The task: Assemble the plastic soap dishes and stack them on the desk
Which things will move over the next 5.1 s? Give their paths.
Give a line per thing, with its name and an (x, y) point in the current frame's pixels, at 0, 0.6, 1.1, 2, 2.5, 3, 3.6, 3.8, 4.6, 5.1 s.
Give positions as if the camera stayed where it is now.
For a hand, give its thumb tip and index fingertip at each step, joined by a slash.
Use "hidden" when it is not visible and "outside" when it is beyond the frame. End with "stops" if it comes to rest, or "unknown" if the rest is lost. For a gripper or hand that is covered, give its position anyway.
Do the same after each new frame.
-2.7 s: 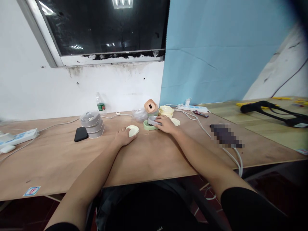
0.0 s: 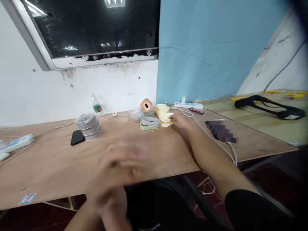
gray slotted soap tray: (86, 123) (88, 121) (113, 120) (134, 137) (134, 136) (133, 137) (133, 137) (132, 137) (132, 130) (143, 115)
clear plastic lid: (85, 119) (87, 117) (112, 117) (144, 119) (148, 120) (148, 110) (135, 112) (133, 112) stops
cream soap dish base: hidden hidden (115, 125) (136, 143) (136, 143) (136, 143) (136, 142) (135, 142) (129, 141) (130, 143)
right hand: (171, 120)/(169, 120) (170, 120)/(166, 118) (157, 117)/(156, 111) (150, 121)/(149, 116) (152, 123)/(152, 118) (157, 107)/(156, 110) (136, 102)/(139, 107) (137, 108)/(138, 108) (139, 140)/(136, 123) (152, 116)/(153, 117)

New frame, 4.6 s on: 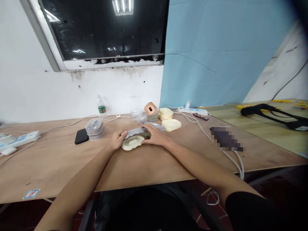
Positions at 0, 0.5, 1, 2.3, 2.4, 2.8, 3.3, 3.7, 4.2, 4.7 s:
gray slotted soap tray: (156, 127) (156, 127) (156, 127) (148, 131) (147, 131) (143, 129) stops
green soap tray: (151, 132) (151, 132) (151, 132) (147, 135) (146, 135) (143, 133) stops
gray slotted soap tray: (135, 132) (147, 118) (153, 125) (149, 126) (147, 127) (144, 124) stops
cream soap dish base: (132, 143) (133, 145) (134, 145) (134, 145) (134, 146) (135, 144) (137, 136) (145, 123) (191, 103) hidden
gray slotted soap tray: (95, 128) (95, 128) (95, 128) (95, 128) (95, 128) (95, 128) (95, 128) (95, 128) (97, 124) (109, 122)
clear plastic lid: (94, 124) (94, 124) (94, 124) (94, 124) (94, 124) (94, 124) (94, 124) (94, 124) (96, 121) (109, 119)
left hand: (127, 131)/(130, 134) (132, 138)/(131, 129) (133, 141)/(134, 136) (136, 147)/(136, 137) (136, 147)/(136, 137) (135, 154)/(135, 135) (136, 148)/(135, 129) (125, 132)/(121, 120) (103, 127)/(94, 123) (112, 126)/(106, 119)
right hand: (142, 143)/(140, 125) (155, 120)/(156, 120) (158, 133)/(156, 125) (151, 138)/(151, 121) (150, 137)/(150, 121) (150, 130)/(151, 118) (142, 138)/(140, 125) (156, 122)/(154, 118) (200, 107)/(192, 110) unknown

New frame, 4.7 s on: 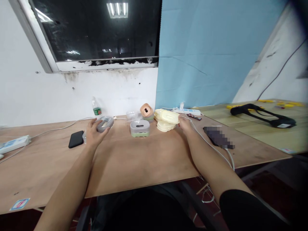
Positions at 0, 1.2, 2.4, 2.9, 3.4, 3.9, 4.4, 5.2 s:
gray slotted soap tray: (104, 124) (125, 140) hidden (126, 140) (125, 139) (125, 140) (125, 140) (130, 139)
clear plastic lid: (104, 121) (133, 139) (132, 122) (131, 114) stops
cream soap dish base: hidden (122, 148) hidden (127, 145) (126, 145) (127, 145) (127, 145) (133, 146)
orange slotted soap tray: (146, 110) (146, 110) (146, 110) (146, 110) (148, 118) (152, 116) stops
left hand: (107, 128)/(102, 121) (122, 133)/(125, 132) unknown

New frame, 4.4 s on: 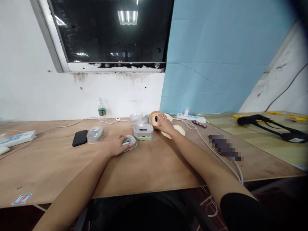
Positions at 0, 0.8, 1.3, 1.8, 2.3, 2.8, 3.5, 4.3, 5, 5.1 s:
gray slotted soap tray: (128, 142) (139, 142) (140, 140) (136, 134) (147, 126) stops
cream soap dish base: (131, 148) (138, 149) (139, 146) (164, 125) (184, 120) (176, 136) stops
gray slotted soap tray: (95, 135) (95, 135) (95, 135) (95, 135) (95, 135) (95, 135) (95, 135) (100, 132) (118, 135) (117, 135)
clear plastic lid: (95, 132) (95, 132) (95, 132) (95, 132) (95, 132) (95, 132) (95, 132) (99, 129) (115, 124) (114, 126)
left hand: (131, 144)/(128, 138) (134, 151)/(134, 136) (133, 143)/(134, 135) (133, 141)/(129, 128) (147, 132)/(144, 122) (146, 133)/(144, 124) (134, 135)/(133, 126) (106, 135)/(98, 130) (113, 126)/(111, 123) (111, 124)/(112, 124)
right hand: (156, 127)/(158, 115) (144, 147)/(142, 136) (148, 140)/(146, 141) (171, 123)/(173, 121) (191, 122)/(188, 119) (179, 127)/(179, 125) (178, 124)/(180, 122) (148, 141)/(148, 142) stops

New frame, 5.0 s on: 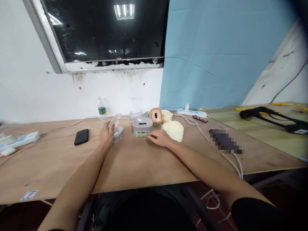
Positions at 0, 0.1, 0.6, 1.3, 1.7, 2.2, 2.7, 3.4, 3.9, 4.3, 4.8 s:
gray slotted soap tray: (117, 133) (116, 133) (116, 133) (108, 133) (109, 131) (131, 129) (143, 135) (106, 125) (104, 132) stops
clear plastic lid: (115, 122) (113, 124) (127, 131) (126, 128) (126, 128) (126, 128) (126, 128) (126, 128) (126, 128) (124, 129) (123, 131)
cream soap dish base: (118, 139) (118, 138) hidden hidden hidden hidden (147, 140) (142, 141) (140, 144) stops
left hand: (113, 124)/(111, 122) (111, 123)/(112, 122) (124, 129)/(121, 127) (124, 134)/(119, 130) (116, 134)/(108, 130) (132, 138)/(128, 124) (141, 148)/(143, 131) (112, 129)/(105, 126) (120, 134)/(119, 129) (121, 134)/(121, 135) (122, 136)/(117, 131)
right hand: (149, 137)/(149, 138) (149, 137)/(149, 138) (149, 136)/(149, 137) (149, 136)/(149, 138) (149, 137)/(149, 138) (143, 147)/(139, 134) (143, 146)/(141, 130) (146, 152)/(139, 135) (145, 146)/(142, 139) (145, 143)/(143, 139) (146, 143)/(144, 139)

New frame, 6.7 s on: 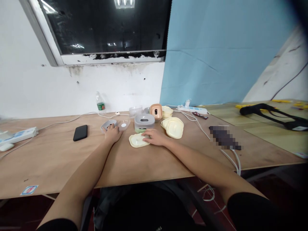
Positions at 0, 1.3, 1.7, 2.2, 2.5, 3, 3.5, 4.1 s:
gray slotted soap tray: (108, 125) (109, 127) (109, 127) (109, 127) (109, 127) (109, 127) (109, 126) (139, 137)
cream soap dish base: (140, 140) (138, 140) (138, 140) (136, 134) (140, 145) stops
left hand: (122, 131)/(118, 130) (136, 145)/(137, 136) (136, 150)/(137, 136) (132, 133)/(132, 127) (135, 138)/(135, 136) (136, 140)/(135, 138) (113, 129)/(104, 124) (132, 141)/(133, 128)
right hand: (143, 140)/(141, 137) (146, 138)/(144, 135) (150, 137)/(143, 137) (146, 134)/(144, 130) (146, 136)/(144, 135) (151, 128)/(149, 122) (148, 132)/(145, 129) (147, 129)/(144, 127)

